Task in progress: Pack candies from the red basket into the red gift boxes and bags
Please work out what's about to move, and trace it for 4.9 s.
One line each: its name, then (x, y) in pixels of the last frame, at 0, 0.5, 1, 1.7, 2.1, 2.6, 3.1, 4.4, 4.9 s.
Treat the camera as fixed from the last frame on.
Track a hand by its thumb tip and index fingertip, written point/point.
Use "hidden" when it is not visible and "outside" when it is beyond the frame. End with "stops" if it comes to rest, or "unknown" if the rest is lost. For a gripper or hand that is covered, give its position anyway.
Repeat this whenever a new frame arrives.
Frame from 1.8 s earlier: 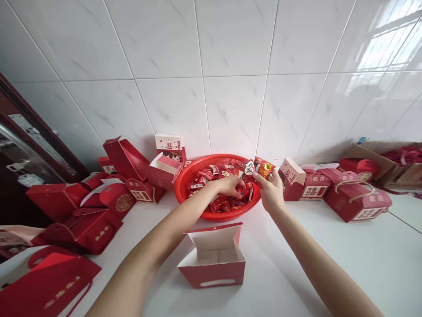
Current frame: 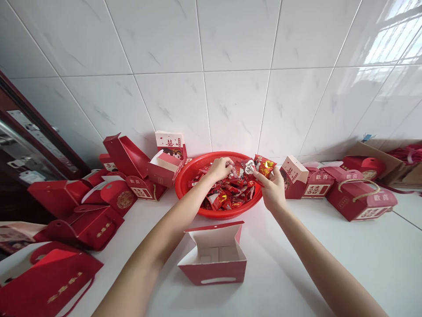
left hand: (232, 167)/(235, 166) (237, 204)/(238, 199) (240, 174)/(238, 169) (228, 209)/(237, 206) (226, 211)/(234, 207) (241, 184)/(236, 179) (239, 173)/(238, 166) (232, 207)/(234, 200) (246, 160)/(242, 169)

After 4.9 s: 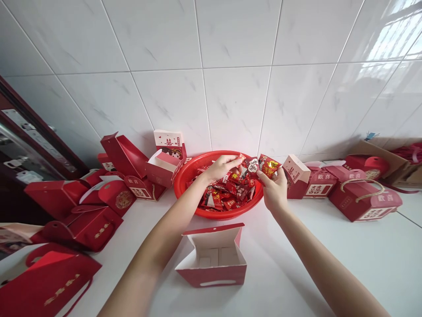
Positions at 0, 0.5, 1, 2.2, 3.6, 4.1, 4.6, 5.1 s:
small red and white wrapped candy: hidden hidden hidden hidden (235, 190) (232, 177) (225, 176) (225, 177)
left hand: (246, 160)/(242, 169) (251, 170)/(250, 157) (252, 171)/(252, 161) (207, 194)/(216, 194) (232, 193)/(234, 190) (229, 178)/(227, 179) (222, 176)/(225, 179) (223, 179)/(223, 178)
right hand: (258, 168)/(266, 165) (257, 168)/(264, 166) (253, 170)/(261, 162) (252, 170)/(260, 163) stops

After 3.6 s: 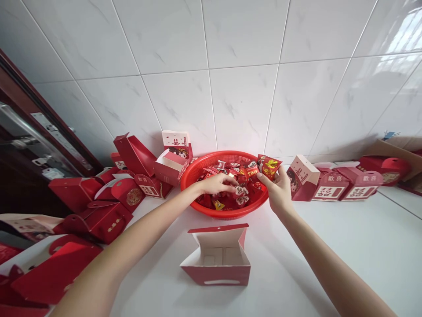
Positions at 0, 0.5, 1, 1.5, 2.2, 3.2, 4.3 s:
bunch of red wrapped candies: (264, 167) (264, 168) (263, 167) (263, 168) (263, 168) (250, 173) (231, 229)
small red and white wrapped candy: (240, 190) (237, 177) (230, 176) (230, 176) (230, 176) (228, 179) hidden
left hand: (237, 193)/(239, 190) (234, 178)/(233, 179) (227, 176)/(230, 179) (229, 179)/(228, 178) (229, 184)/(230, 179) (226, 181)/(226, 171) (209, 270)/(222, 253)
right hand: (257, 170)/(264, 164) (257, 171)/(264, 164) (257, 171)/(264, 164) (256, 171)/(264, 164) (256, 171)/(263, 165) (245, 180)/(253, 166) (230, 250)/(223, 226)

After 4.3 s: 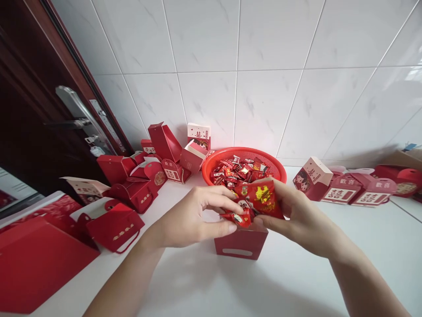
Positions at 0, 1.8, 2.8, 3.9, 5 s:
red gift bag with window: (239, 241) (244, 231) (242, 225) (237, 219) (244, 223)
bunch of red wrapped candies: (255, 201) (262, 193) hidden (236, 234) (242, 239)
left hand: (237, 227)/(248, 217) (236, 218)/(245, 210) (231, 214)/(240, 193) (232, 193)/(229, 187) (230, 195)/(232, 192)
right hand: (254, 216)/(249, 198) (262, 201)/(264, 199) unknown

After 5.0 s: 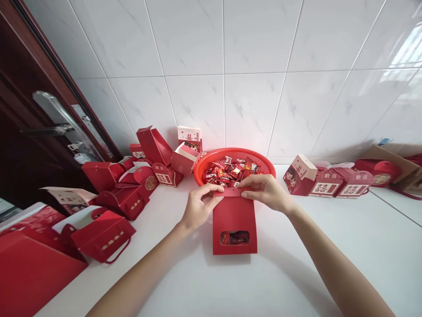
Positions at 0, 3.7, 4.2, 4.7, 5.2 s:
red gift bag with window: (234, 222) (391, 204) stops
small red gift box with cord handles: (99, 234) (171, 245) (250, 237) (249, 238) (239, 241)
left hand: (221, 196)/(224, 192) (165, 231)/(167, 241) (238, 248)/(241, 255) (238, 240)/(243, 232) (222, 266)/(230, 222)
right hand: (240, 195)/(238, 189) (241, 297)/(229, 292) (258, 239)/(263, 213) (262, 232)/(258, 213) (260, 242)/(252, 220)

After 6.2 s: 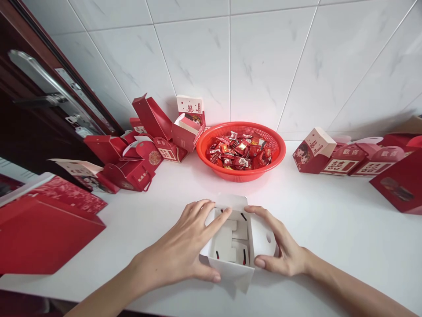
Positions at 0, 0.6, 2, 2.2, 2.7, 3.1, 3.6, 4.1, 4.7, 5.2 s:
small red gift box with cord handles: (233, 242) (231, 199) (269, 210) (267, 202) (264, 201) (264, 203) (264, 202) (264, 201) stops
left hand: (219, 278)/(234, 209) (218, 217)/(222, 183) (268, 238)/(247, 173) (267, 227)/(261, 171) (255, 223)/(270, 183) (255, 225)/(269, 188) (256, 225)/(268, 189) (255, 226)/(261, 182) (253, 227)/(253, 176) (252, 232)/(249, 171)
right hand: (256, 262)/(246, 211) (295, 244)/(282, 187) (272, 206)/(283, 183) (282, 203)/(284, 180) (269, 198)/(273, 184) (269, 199)/(274, 186) (269, 199)/(275, 187) (282, 196)/(275, 183) (272, 213)/(275, 189) (287, 211)/(279, 188)

